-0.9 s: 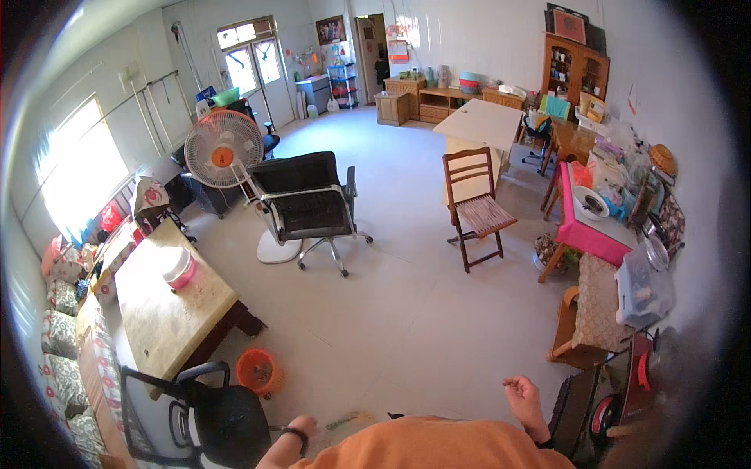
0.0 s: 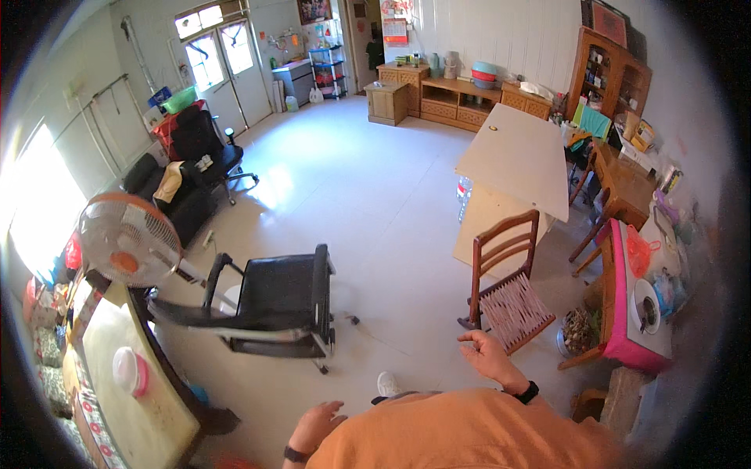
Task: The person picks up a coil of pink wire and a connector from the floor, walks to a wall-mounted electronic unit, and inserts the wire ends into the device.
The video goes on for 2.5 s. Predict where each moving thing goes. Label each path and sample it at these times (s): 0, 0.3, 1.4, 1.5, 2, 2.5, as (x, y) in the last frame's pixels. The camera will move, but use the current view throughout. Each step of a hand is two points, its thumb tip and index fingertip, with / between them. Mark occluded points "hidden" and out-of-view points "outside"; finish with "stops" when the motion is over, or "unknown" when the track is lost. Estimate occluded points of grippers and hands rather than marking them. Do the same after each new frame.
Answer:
left hand: (343, 422)/(341, 409) (364, 315)/(363, 305) (296, 160)/(296, 158) (291, 160)/(291, 161) (267, 145)/(265, 145) (245, 127)/(245, 126)
right hand: (464, 351)/(461, 343) (464, 278)/(463, 274) (436, 151)/(436, 153) (436, 151)/(437, 154) (328, 105)/(328, 106) (331, 105)/(333, 107)

